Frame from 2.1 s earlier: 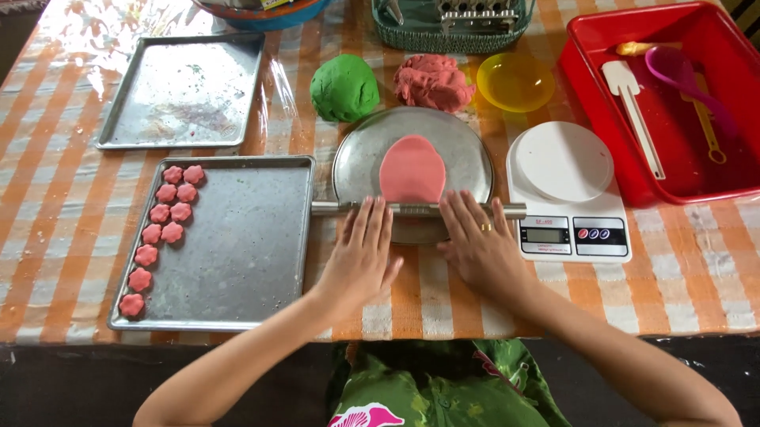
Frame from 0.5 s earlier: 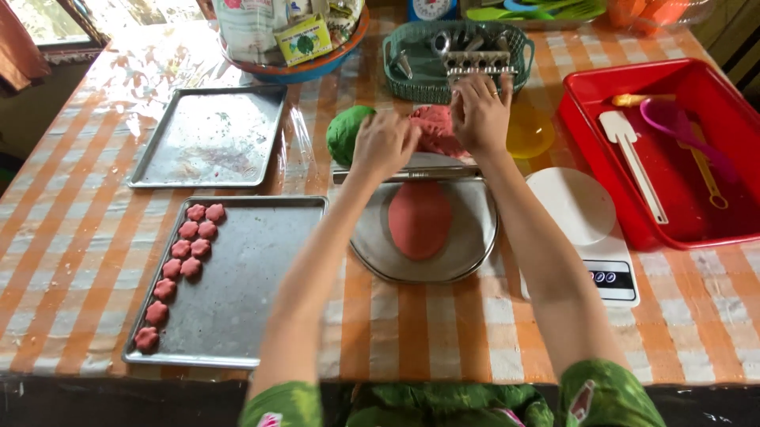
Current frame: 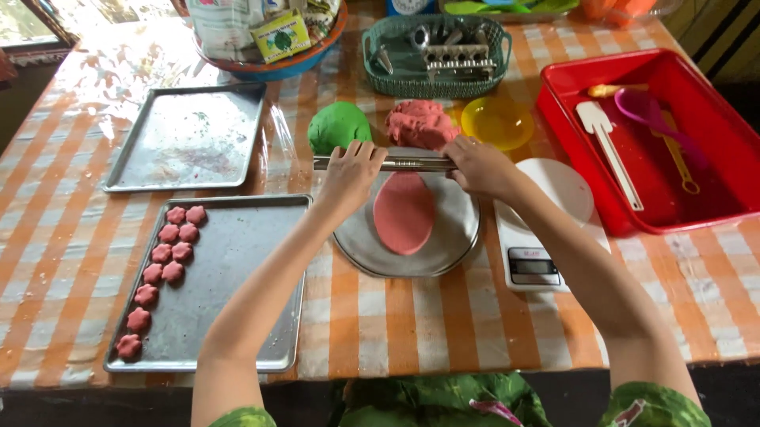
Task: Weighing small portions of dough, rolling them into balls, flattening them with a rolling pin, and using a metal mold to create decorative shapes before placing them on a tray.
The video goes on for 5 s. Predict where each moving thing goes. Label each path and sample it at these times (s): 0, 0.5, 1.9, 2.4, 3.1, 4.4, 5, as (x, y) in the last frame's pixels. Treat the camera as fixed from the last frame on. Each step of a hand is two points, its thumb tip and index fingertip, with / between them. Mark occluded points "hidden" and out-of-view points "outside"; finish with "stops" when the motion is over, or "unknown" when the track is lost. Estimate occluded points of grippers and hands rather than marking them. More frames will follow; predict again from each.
steel rolling pin: (406, 164) (587, 73) hidden (590, 173) stops
metal mold with black handle: (460, 71) (460, 71) (460, 71) (463, 77) (431, 124) (409, 234) (396, 232)
round steel plate: (404, 211) (405, 210) (404, 238) stops
left hand: (363, 181)/(377, 161) (400, 141)/(405, 122) (403, 104)/(405, 82) (367, 251)/(378, 231) (376, 338)/(378, 305) (391, 324)/(391, 299) (402, 257)/(409, 236)
right hand: (454, 174)/(445, 155) (605, 120)/(617, 120) (528, 115)/(529, 93) (445, 81)/(462, 93) (438, 94)/(434, 90) (407, 205)/(405, 210) (421, 146)/(431, 165)

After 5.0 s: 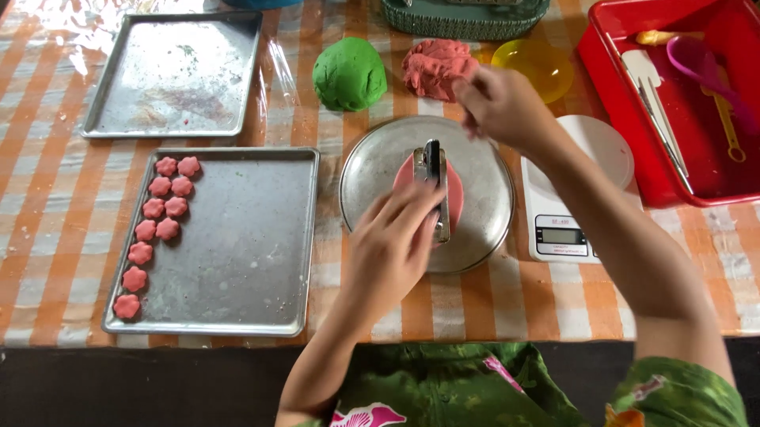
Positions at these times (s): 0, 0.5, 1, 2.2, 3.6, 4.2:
flattened pink dough sheet: (442, 193) (442, 193) (442, 193) (442, 193) (455, 222) (464, 228)
metal mold with black handle: (432, 190) (433, 188) hidden (436, 219) stops
left hand: (431, 217)/(440, 194) (450, 185)/(453, 183) (480, 153)/(495, 144) (485, 156)/(486, 110) (456, 149)/(468, 114) (449, 157)/(469, 119)
right hand: (452, 88)/(462, 112) (411, 96)/(419, 108) (398, 113)/(410, 128) (523, 90)/(519, 93) (460, 193)/(461, 198) (471, 204)/(471, 196)

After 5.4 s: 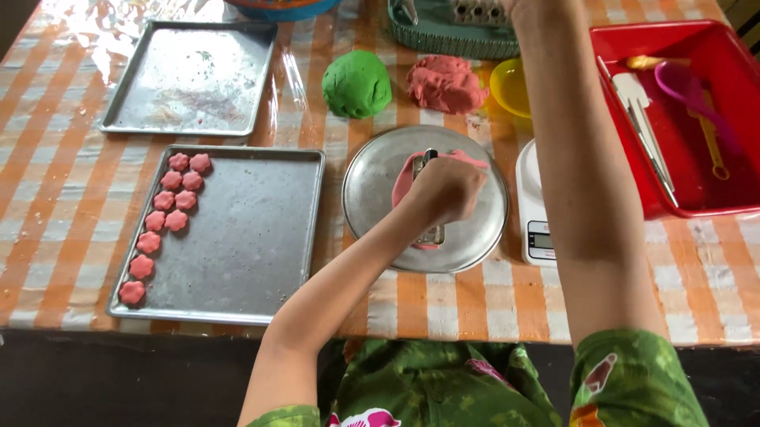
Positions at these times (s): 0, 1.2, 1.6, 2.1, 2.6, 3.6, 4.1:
flattened pink dough sheet: (410, 190) (410, 190) (410, 190) (403, 194) (402, 208) (449, 147) (473, 68)
left hand: (458, 194)/(455, 201) (457, 161)/(475, 157) (402, 162)/(433, 132) (403, 163)/(418, 154) (357, 229)/(370, 237) (418, 155)/(418, 165) (447, 91)/(464, 77)
right hand: outside (444, 213)/(420, 216) (445, 217)/(414, 215) (449, 218)/(413, 215) (454, 217)/(417, 217) (458, 223)/(420, 216) (455, 224)/(419, 215)

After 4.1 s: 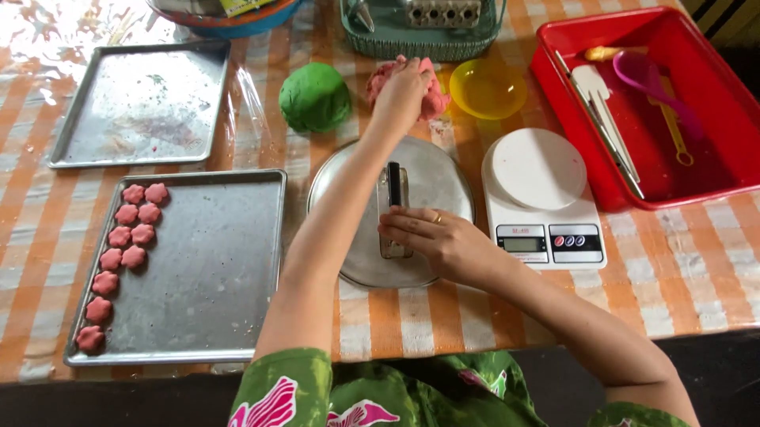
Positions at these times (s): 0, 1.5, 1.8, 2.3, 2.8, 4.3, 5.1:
metal mold with black handle: (394, 210) (395, 209) (394, 209) (409, 185) (420, 209) (367, 206) (391, 166)
left hand: (409, 94)/(425, 79) (384, 271)/(358, 183) (385, 271)/(359, 183) (380, 264)/(358, 185) (371, 199)/(380, 179) (349, 240)/(359, 223) (383, 202)/(376, 157)
right hand: (422, 236)/(382, 231) (385, 207)/(377, 189) (379, 202)/(378, 189) (402, 167)/(402, 163) (406, 202)/(392, 181) (341, 204)/(328, 190) (392, 148)/(386, 133)

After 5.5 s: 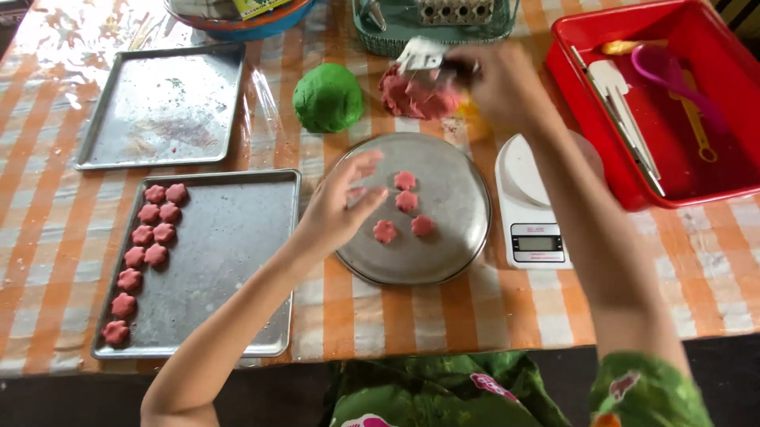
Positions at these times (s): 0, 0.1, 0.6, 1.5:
metal mold with black handle: (435, 65) (462, 15) (445, 16) hidden
pink dough flower: (385, 231) (385, 231) (391, 228) (173, 269)
left hand: (387, 192)/(379, 152) (383, 214)/(382, 176) (380, 235)/(392, 220) (183, 271)/(173, 271)
right hand: (456, 70)/(436, 56) (469, 36)/(447, 25) (469, 32)/(449, 6) (449, 249)/(437, 245)

